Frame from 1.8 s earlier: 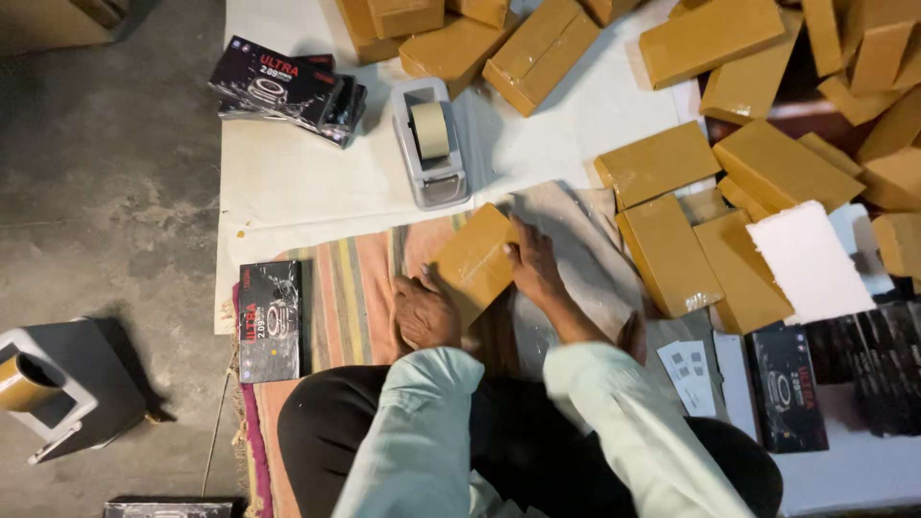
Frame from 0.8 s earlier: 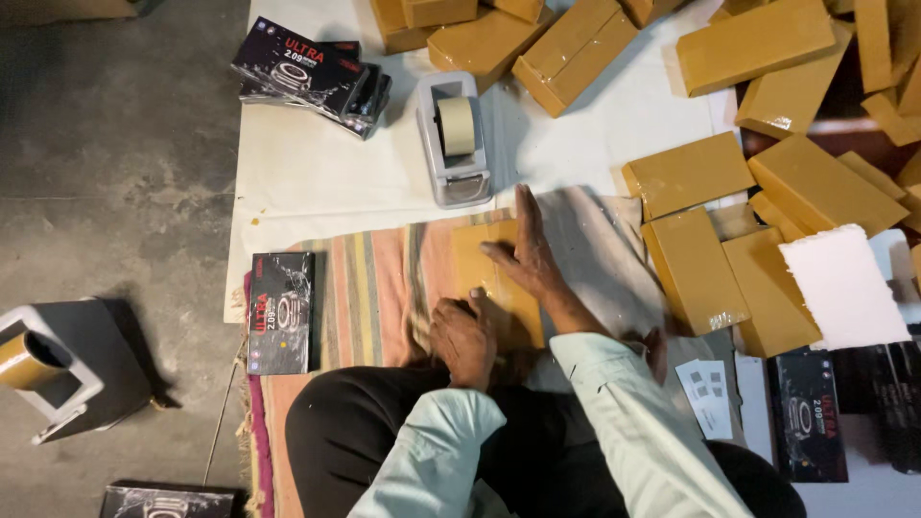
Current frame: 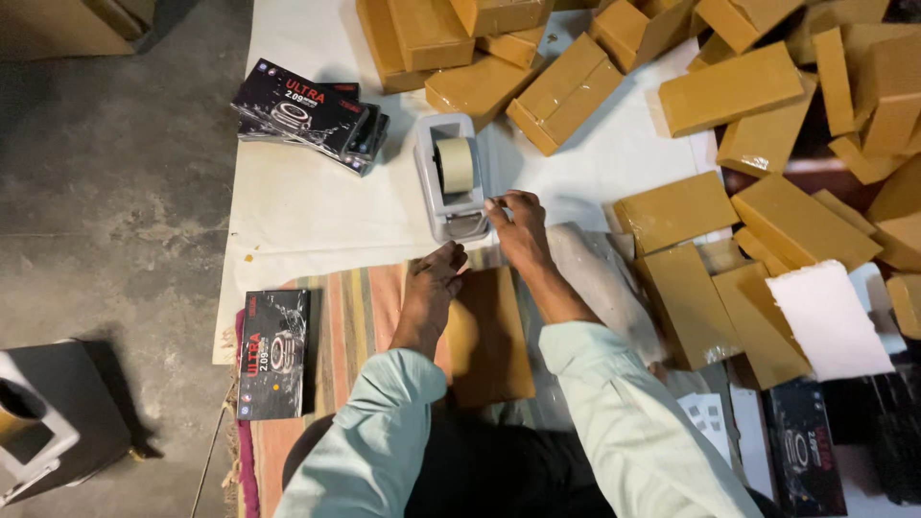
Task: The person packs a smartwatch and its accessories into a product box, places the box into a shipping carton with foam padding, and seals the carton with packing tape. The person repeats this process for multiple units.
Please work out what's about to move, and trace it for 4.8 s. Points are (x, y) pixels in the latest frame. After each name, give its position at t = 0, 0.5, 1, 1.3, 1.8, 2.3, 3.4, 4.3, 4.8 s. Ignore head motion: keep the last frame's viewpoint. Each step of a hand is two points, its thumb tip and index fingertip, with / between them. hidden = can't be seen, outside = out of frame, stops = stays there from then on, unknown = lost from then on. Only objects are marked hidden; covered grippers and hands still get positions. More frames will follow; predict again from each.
strip of clear packing tape: hidden (463, 211) (468, 230) (469, 241) (476, 239) (480, 244) hidden hidden hidden
left hand: (448, 258)/(454, 244) (460, 261)/(459, 226) (443, 251)/(459, 228) (434, 244)/(455, 233) (470, 228)/(470, 240) (466, 239)/(466, 233) (463, 266)/(411, 273) (446, 269)/(435, 274) (481, 312)/(432, 300)
right hand: (486, 201)/(495, 199) (465, 193)/(473, 201) (474, 225)/(497, 210) (475, 242)/(498, 231) (477, 246)/(497, 237) (480, 259)/(498, 240) (480, 259)/(474, 226) (487, 269)/(502, 261) (464, 284)/(457, 264)

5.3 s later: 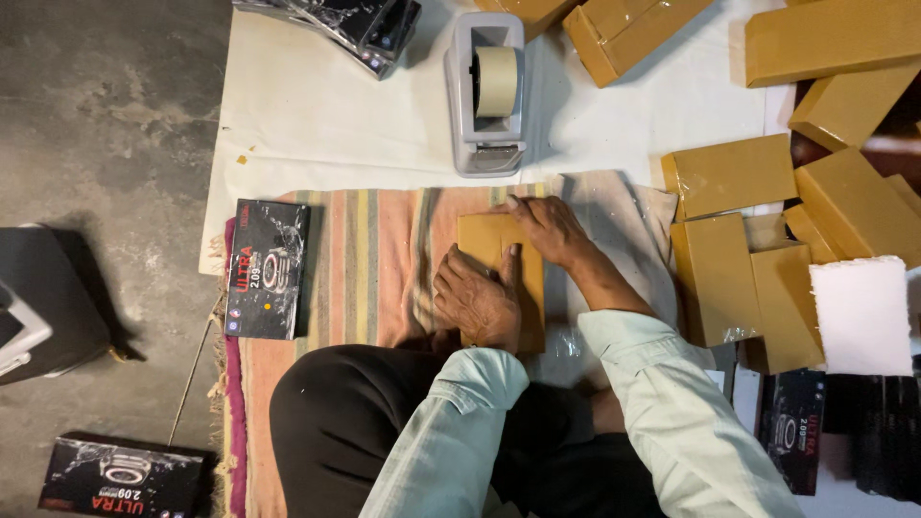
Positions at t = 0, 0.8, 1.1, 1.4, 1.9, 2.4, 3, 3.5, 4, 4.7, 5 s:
brown cardboard shipping carton: (501, 282) (494, 281) (494, 281) (489, 285) (497, 285) (493, 280) (484, 282) (497, 283) (492, 278) (524, 278) (531, 279)
left hand: (514, 246)/(452, 247) (516, 222)/(508, 218) (527, 217)/(499, 222) (460, 204)/(478, 209) (481, 224)/(479, 221) (529, 217)/(511, 221) (533, 220)/(521, 218) (551, 252)/(533, 207) (513, 235)/(462, 225) (510, 266)/(475, 238) (495, 253)/(479, 246)
right hand: (509, 200)/(499, 213) (497, 321)/(549, 288) (500, 314)/(549, 285) (503, 316)/(550, 286) (504, 320)/(553, 289) (505, 317)/(553, 286) (503, 312)/(550, 282) (529, 309)/(551, 285) (535, 335)/(556, 311) (561, 303)/(596, 274) (508, 270)/(530, 227)

